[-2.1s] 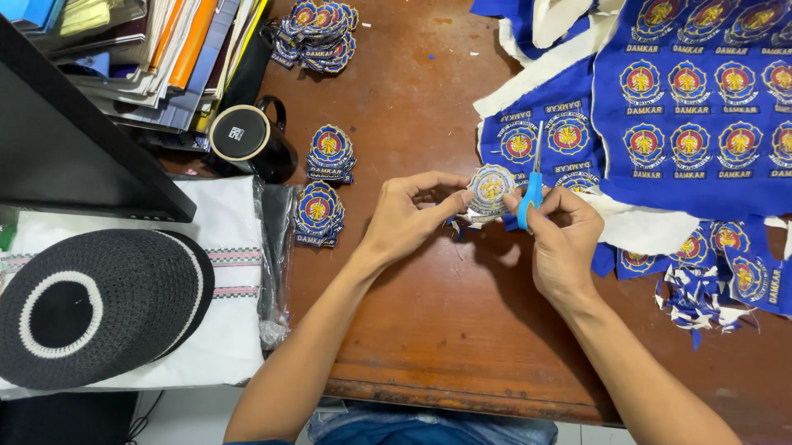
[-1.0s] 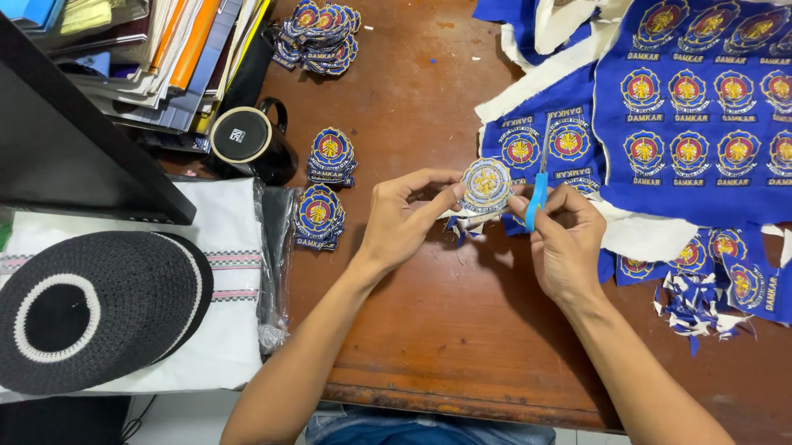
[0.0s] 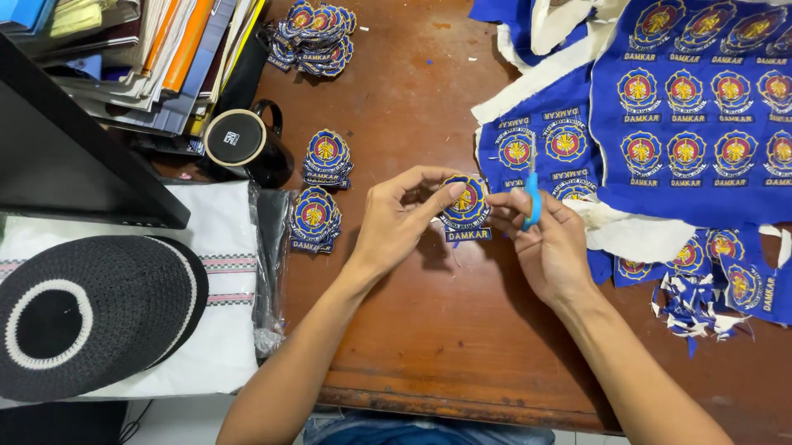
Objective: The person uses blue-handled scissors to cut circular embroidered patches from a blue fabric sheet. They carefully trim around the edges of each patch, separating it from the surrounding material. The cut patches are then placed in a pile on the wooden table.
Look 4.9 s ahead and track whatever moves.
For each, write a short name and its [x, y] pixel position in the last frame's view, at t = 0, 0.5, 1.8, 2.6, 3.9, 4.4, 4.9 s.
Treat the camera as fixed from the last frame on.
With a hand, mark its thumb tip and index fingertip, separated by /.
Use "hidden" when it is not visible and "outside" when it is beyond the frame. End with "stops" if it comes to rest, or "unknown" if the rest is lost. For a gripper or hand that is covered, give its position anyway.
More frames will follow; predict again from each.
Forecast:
blue-handled scissors: [532, 187] [515, 197] [482, 232] [496, 212] [545, 180] [515, 133] [500, 164]
embroidered DAMKAR patch: [465, 206] [471, 212] [444, 202] [443, 202] [455, 156] [444, 167] [461, 178]
left hand: [463, 189]/[462, 175] [446, 171]/[457, 166] [461, 189]/[455, 174] [461, 187]/[455, 169] [443, 139]/[451, 129] [441, 150]/[454, 142] [478, 180]/[473, 162]
right hand: [511, 190]/[515, 218] [494, 215]/[520, 231] [469, 251]/[477, 261] [481, 230]/[492, 251] [523, 199]/[538, 200] [494, 155]/[508, 161] [483, 184]/[508, 186]

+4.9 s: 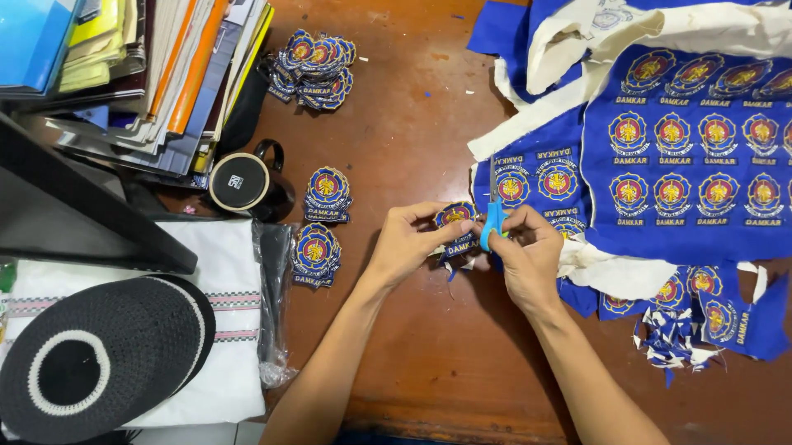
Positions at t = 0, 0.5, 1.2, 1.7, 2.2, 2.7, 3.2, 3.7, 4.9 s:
blue-handled scissors: [494, 211] [465, 240] [462, 245] stops
embroidered DAMKAR patch: [457, 226] [427, 206] stops
left hand: [472, 234]/[468, 214] [439, 197]/[432, 187] [437, 202]/[428, 191] [435, 197]/[429, 188] [437, 199]/[430, 190] stops
right hand: [477, 229]/[501, 233] [453, 265]/[464, 263] [449, 267]/[461, 266] [449, 271]/[461, 267] [448, 270]/[460, 270] [445, 269]/[456, 269] [444, 271]/[455, 271] stops

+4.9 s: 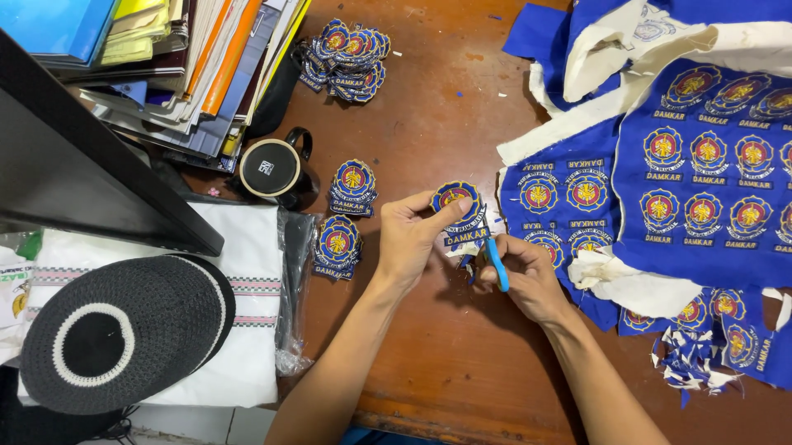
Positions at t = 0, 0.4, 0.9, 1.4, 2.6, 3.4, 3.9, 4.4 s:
blue-handled scissors: [493, 248] [492, 248] [492, 250] [489, 249] [523, 218] [528, 217] stops
embroidered DAMKAR patch: [459, 211] [456, 211] [453, 208] [451, 208] [460, 206] [466, 196] [488, 210] [505, 217]
left hand: [469, 202]/[461, 192] [469, 200]/[461, 190] [468, 199]/[458, 192] [465, 199]/[458, 192] [479, 213]/[473, 189] [470, 206]/[465, 187] [474, 214]/[501, 207] [473, 228]/[484, 167]
right hand: [475, 274]/[488, 276] [476, 271]/[489, 273] [473, 277]/[489, 276] [474, 275]/[489, 277] [496, 231]/[510, 239] [505, 224]/[531, 236] [514, 230]/[534, 238] [518, 227]/[545, 239]

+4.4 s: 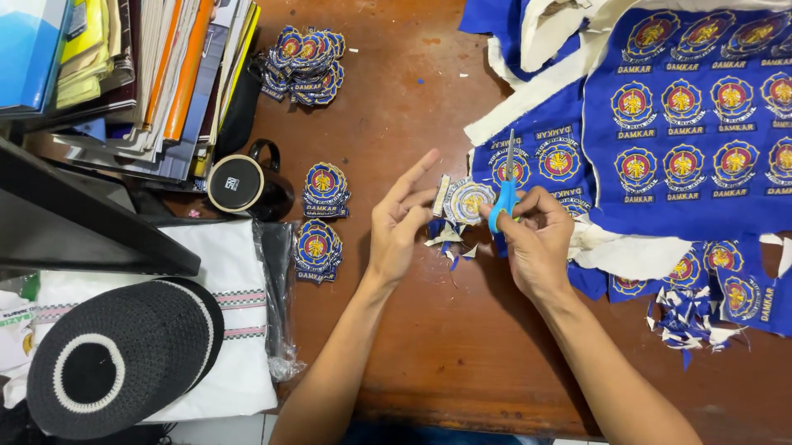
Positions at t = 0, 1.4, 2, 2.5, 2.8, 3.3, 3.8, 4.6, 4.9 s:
blue-handled scissors: [506, 195] [506, 189] [457, 297] stops
embroidered DAMKAR patch: [465, 201] [402, 179] [435, 206] [389, 246] [387, 195] [280, 264] [282, 269] stops
left hand: [430, 217]/[433, 155] [396, 188]/[398, 168] [433, 212]/[433, 194] [383, 255]/[355, 211] [380, 256]/[357, 231] [411, 267]/[401, 271] [419, 275]/[405, 272] [407, 278]/[396, 268] [414, 296]/[400, 288]
right hand: [484, 209]/[513, 217] [489, 211]/[511, 218] [469, 327]/[471, 312] [425, 257]/[431, 225] [407, 184]/[414, 181] [295, 256]/[292, 239] [298, 261]/[294, 246] [337, 238]/[343, 222] [305, 269]/[302, 240]

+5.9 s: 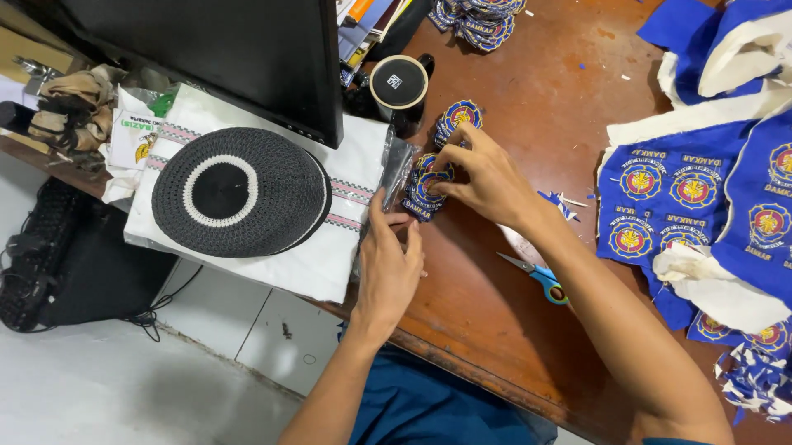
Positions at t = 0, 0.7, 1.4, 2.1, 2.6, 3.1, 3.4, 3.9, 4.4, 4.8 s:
blue-handled scissors: [543, 278] [543, 278] [543, 278] [543, 278] [543, 278] [543, 278] [543, 278] [541, 275] [595, 273] [621, 253]
embroidered DAMKAR patch: [428, 185] [521, 189] [647, 245] [659, 241] [652, 232] [654, 234] [637, 235] [616, 196] [602, 207] [597, 209]
left hand: [413, 228]/[381, 190] [495, 213]/[487, 198] [607, 223]/[619, 227] [636, 214]/[631, 221] [629, 218]/[627, 202] [654, 215]/[664, 209] [644, 219]/[651, 205] [615, 190]/[619, 175] [613, 188]/[616, 173] [615, 199]/[622, 180]
right hand: [436, 189]/[438, 171] [539, 186]/[550, 180] [646, 219]/[651, 219] [655, 222]/[660, 226] [648, 224]/[654, 219] [645, 229]/[648, 219] [633, 232]/[639, 220] [577, 303]/[583, 278] [626, 285]/[636, 278] [643, 262]/[678, 253]

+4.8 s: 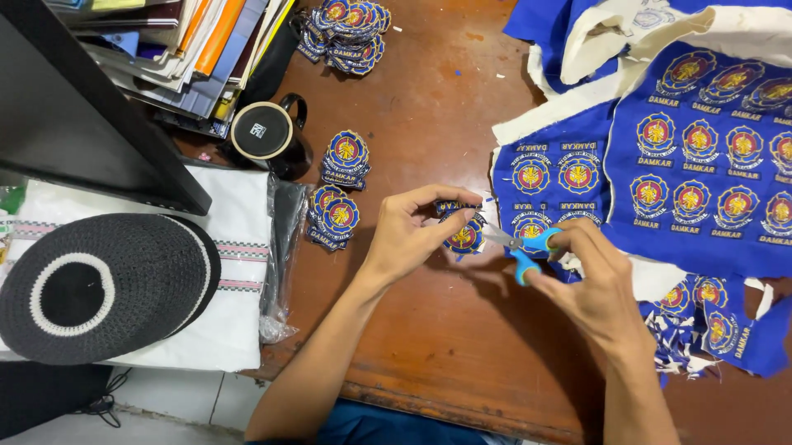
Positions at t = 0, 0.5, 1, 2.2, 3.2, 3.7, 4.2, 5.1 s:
embroidered DAMKAR patch: [460, 227] [467, 224] [464, 224] [462, 225] [466, 229] [480, 253] [465, 224] [464, 222]
left hand: [475, 214]/[476, 195] [476, 218]/[481, 198] [475, 219]/[483, 199] [470, 220]/[480, 201] [475, 215]/[476, 184] [500, 245]/[495, 217] [480, 212]/[475, 200] [475, 211]/[477, 199]
right hand: [526, 264]/[552, 250] [522, 258]/[546, 256] [519, 256]/[542, 256] [521, 257]/[543, 256] [529, 253]/[550, 256] [512, 255]/[536, 253] [515, 262]/[537, 260] [506, 264]/[539, 266]

